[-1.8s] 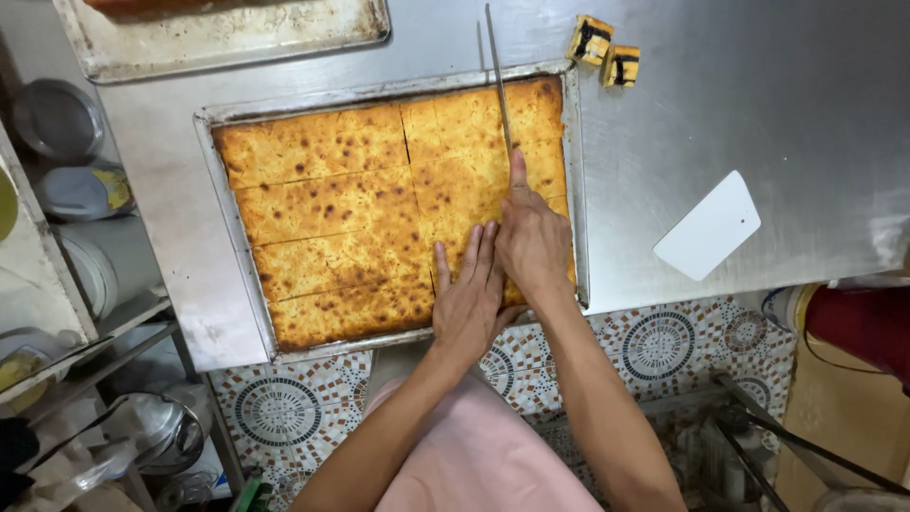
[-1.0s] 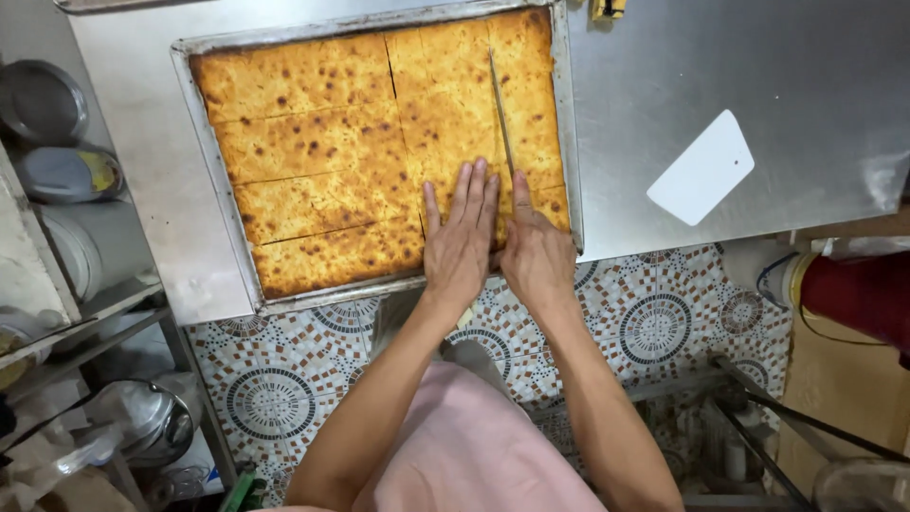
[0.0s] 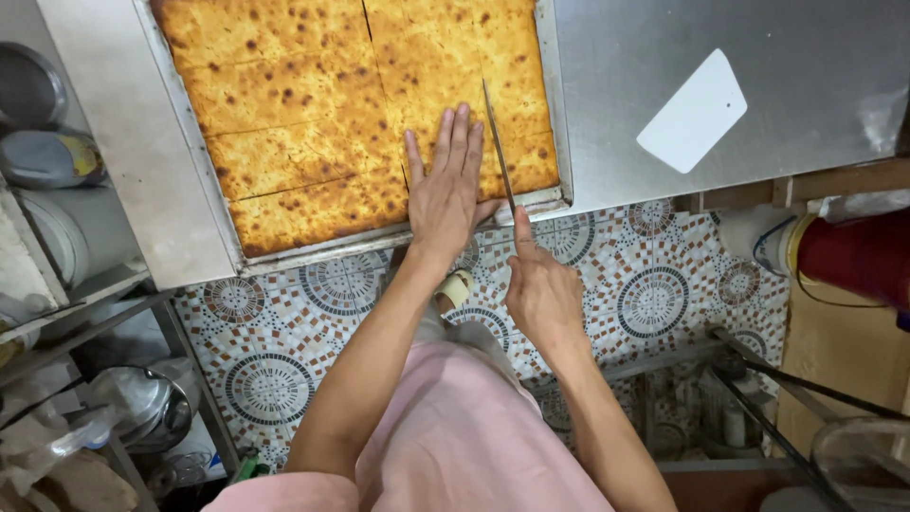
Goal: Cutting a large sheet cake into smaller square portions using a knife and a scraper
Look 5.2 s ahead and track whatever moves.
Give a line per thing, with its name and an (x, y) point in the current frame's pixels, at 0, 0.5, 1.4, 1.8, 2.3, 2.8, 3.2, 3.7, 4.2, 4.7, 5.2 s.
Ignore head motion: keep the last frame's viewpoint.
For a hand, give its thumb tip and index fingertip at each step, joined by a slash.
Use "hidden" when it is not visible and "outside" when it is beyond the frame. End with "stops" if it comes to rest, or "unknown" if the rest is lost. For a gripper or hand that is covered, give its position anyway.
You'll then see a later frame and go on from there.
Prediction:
long knife with orange handle: (508, 185) (521, 240) (450, 8) outside outside (452, 67) (462, 124) (476, 184) (487, 237) (492, 272) (522, 20)
left hand: (504, 200)/(480, 121) (503, 204)/(478, 119) (464, 209)/(442, 107) (464, 208)/(440, 123) (467, 209)/(439, 123) (451, 199)/(437, 119) (463, 206)/(437, 117) (476, 208)/(435, 114) (473, 209)/(435, 115) (463, 200)/(432, 117) (506, 217)/(502, 101)
right hand: (514, 261)/(518, 209) (536, 311)/(541, 259) (455, 119)/(463, 58) (439, 73)/(443, 9) (442, 90)/(444, 24) (460, 158)/(464, 101) (471, 210)/(473, 154) (486, 260)/(492, 210) (502, 310)/(505, 259) (497, 335)/(509, 292) (519, 128)/(532, 73)

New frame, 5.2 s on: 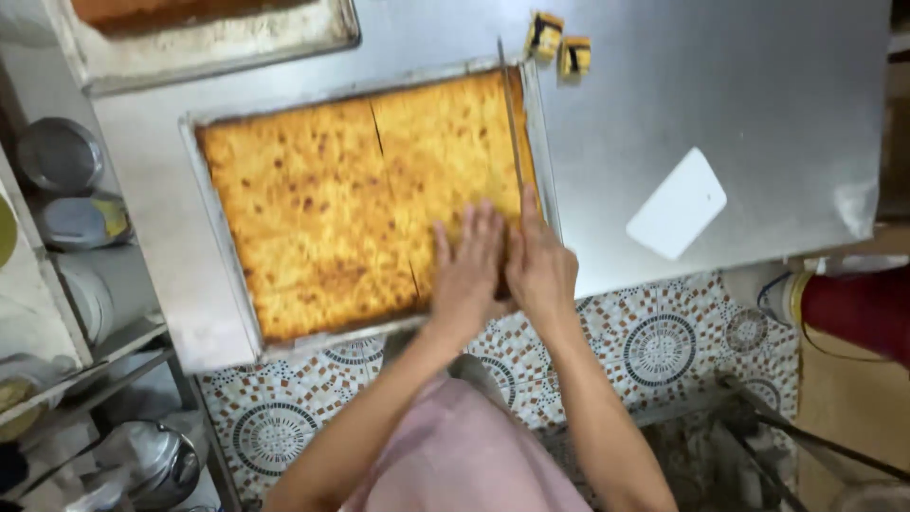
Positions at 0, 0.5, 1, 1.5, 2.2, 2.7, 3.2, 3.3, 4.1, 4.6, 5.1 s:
long knife with orange handle: (516, 152) (497, 90) (506, 135) (519, 192) (531, 261) (543, 317) (537, 321) (555, 329) (609, 116) stops
white plastic scraper: (678, 205) (678, 205) (678, 205) (678, 205) (678, 205) (678, 205) (678, 205) (678, 205) (708, 188) (411, 118) (400, 121)
left hand: (506, 314)/(500, 217) (524, 287)/(508, 207) (528, 275)/(508, 206) (502, 253)/(509, 202) (525, 283)/(507, 204) (528, 290)/(505, 202) (524, 282)/(505, 198) (522, 282)/(507, 199) (459, 327)/(404, 250) (452, 314)/(409, 237) (447, 307)/(401, 225)
right hand: (516, 239)/(526, 196) (502, 176)/(509, 119) (510, 211)/(518, 162) (524, 264)/(530, 217) (540, 329)/(544, 284) (557, 390)/(562, 343) (543, 388)/(553, 353) (556, 389)/(563, 357) (703, 167)/(766, 156) (403, 92)/(397, 51) (391, 90)/(379, 56)

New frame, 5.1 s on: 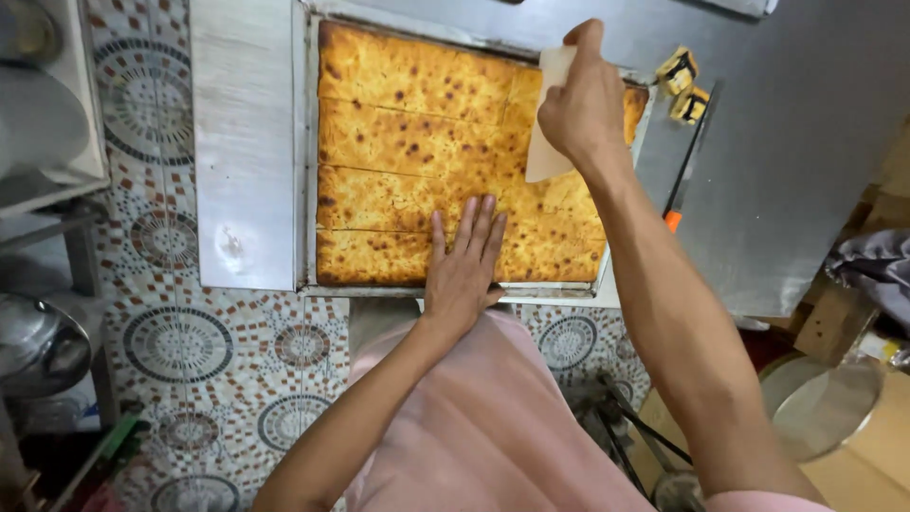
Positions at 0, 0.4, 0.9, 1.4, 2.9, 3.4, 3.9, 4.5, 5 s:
white plastic scraper: (553, 114) (547, 116) (546, 165) (525, 248) (596, 127) (595, 122) (576, 153) (560, 186) (565, 209)
left hand: (504, 294)/(503, 211) (505, 289)/(509, 208) (507, 293)/(507, 212) (505, 290)/(508, 211) (520, 286)/(534, 212) (518, 286)/(531, 212) (520, 288)/(534, 210) (522, 287)/(534, 209) (526, 289)/(538, 216)
right hand: (555, 79)/(569, 43) (554, 91)/(562, 54) (546, 134)/(550, 103) (530, 230)/(532, 198) (598, 97)/(621, 69) (603, 93)/(608, 62) (591, 112)/(577, 68) (567, 165)/(575, 133) (578, 184)/(571, 151)

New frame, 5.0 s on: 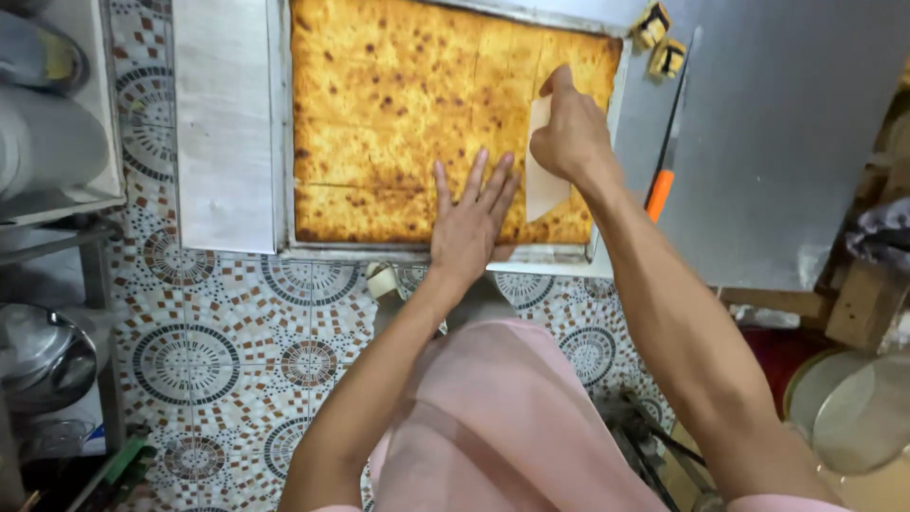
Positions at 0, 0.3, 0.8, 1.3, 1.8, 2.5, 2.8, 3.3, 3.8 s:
white plastic scraper: (546, 159) (538, 209) (591, 157) (599, 71) (583, 78) (568, 189) (559, 198) (588, 184) (624, 76)
left hand: (516, 254)/(520, 171) (492, 240)/(520, 170) (506, 256)/(522, 171) (540, 252)/(539, 167) (539, 249)/(543, 167) (539, 252)/(544, 170) (527, 239)/(543, 170) (534, 250)/(549, 169) (571, 256)/(570, 167)
right hand: (555, 129)/(546, 98) (535, 187)/(534, 152) (583, 142)/(608, 95) (597, 38)/(615, 5) (592, 40)/outside (578, 163)/(572, 130) (562, 176)/(563, 146) (589, 163)/(608, 121) (625, 47)/(640, 14)

